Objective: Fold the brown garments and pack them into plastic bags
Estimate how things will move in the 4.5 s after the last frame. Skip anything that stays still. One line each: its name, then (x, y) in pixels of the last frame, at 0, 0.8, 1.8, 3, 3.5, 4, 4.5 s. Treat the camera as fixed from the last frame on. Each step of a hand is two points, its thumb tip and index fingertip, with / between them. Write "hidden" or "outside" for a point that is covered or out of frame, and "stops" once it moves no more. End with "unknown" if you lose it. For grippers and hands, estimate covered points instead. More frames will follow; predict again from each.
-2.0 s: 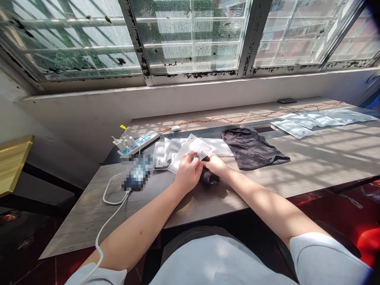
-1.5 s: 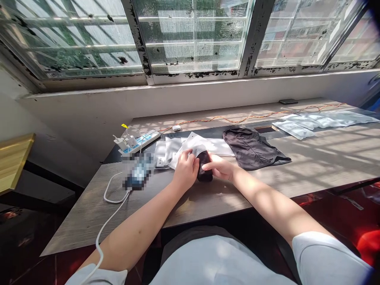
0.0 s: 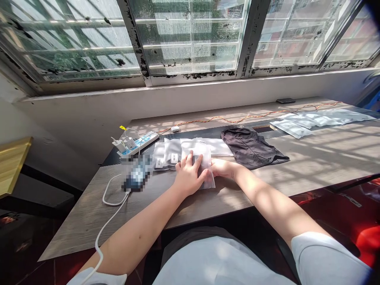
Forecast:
folded dark brown garment: (201, 173) (197, 188) (197, 190) (196, 190) (197, 189) (208, 186) hidden
frosted plastic bag with label: (200, 168) (200, 185) (199, 186) (198, 185) (199, 183) (209, 184) (203, 169)
empty frosted plastic bag: (217, 146) (217, 146) (217, 146) (217, 146) (217, 146) (213, 141) (206, 152)
left hand: (207, 170)/(202, 156) (205, 178)/(205, 166) (205, 178)/(207, 168) (201, 175)/(203, 168) (201, 174)/(203, 175) (213, 211)/(221, 191) (209, 179)/(208, 166)
right hand: (203, 175)/(203, 176) (204, 166)/(202, 164) (207, 181)/(207, 174) (215, 192)/(215, 191) (211, 161)/(208, 158) (221, 147)/(219, 148) (209, 156)/(205, 154)

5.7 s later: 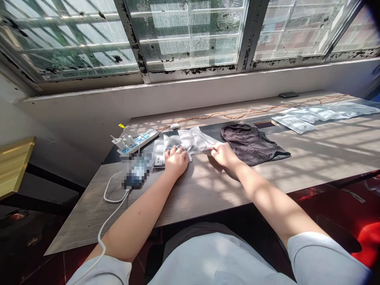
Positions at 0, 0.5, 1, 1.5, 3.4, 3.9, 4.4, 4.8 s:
frosted plastic bag with label: (200, 153) (202, 144) (199, 147) stops
dark brown underwear: (252, 143) (252, 143) (252, 143) (252, 143) (252, 143) (253, 142) (235, 152) (213, 165)
empty frosted plastic bag: (210, 142) (213, 139) (215, 140) (215, 140) (216, 143) (217, 145) (217, 145) hidden
left hand: (186, 156)/(187, 155) (186, 156)/(185, 155) (180, 155)/(181, 159) (177, 153)/(170, 148) (178, 154)/(173, 148) (189, 161)/(190, 152) (199, 169)/(205, 164) (198, 158)/(197, 159)

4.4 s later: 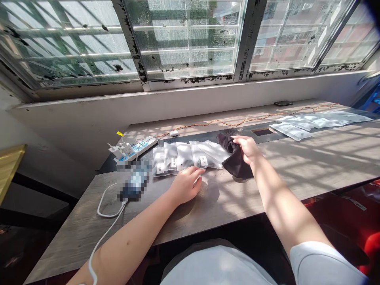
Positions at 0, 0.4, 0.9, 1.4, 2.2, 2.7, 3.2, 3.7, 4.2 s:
dark brown underwear: (237, 161) (216, 175) (219, 175) (219, 170) (208, 175) (203, 172) (204, 172) (195, 174) (190, 175)
left hand: (200, 178)/(206, 173) (199, 167)/(198, 168) (200, 174)/(198, 172) (198, 176)/(199, 168) (195, 167)/(193, 155) (208, 187)/(213, 175) (204, 179)/(204, 170) (222, 211)/(229, 193) (227, 227)/(222, 208)

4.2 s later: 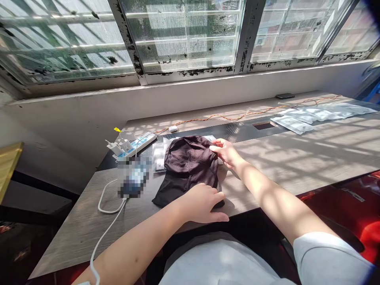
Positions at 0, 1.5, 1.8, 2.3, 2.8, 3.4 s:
dark brown underwear: (190, 170) (197, 172) (199, 166) (200, 165) (194, 184) (198, 184)
left hand: (228, 220)/(223, 202) (215, 189)/(211, 167) (211, 183)/(206, 162) (208, 176)/(204, 159) (175, 156)/(179, 153) (204, 182)/(202, 181)
right hand: (209, 148)/(212, 143) (203, 145)/(209, 148) (211, 137)/(214, 140) (211, 138)/(211, 138) (206, 185)/(200, 180) (204, 172)/(209, 169)

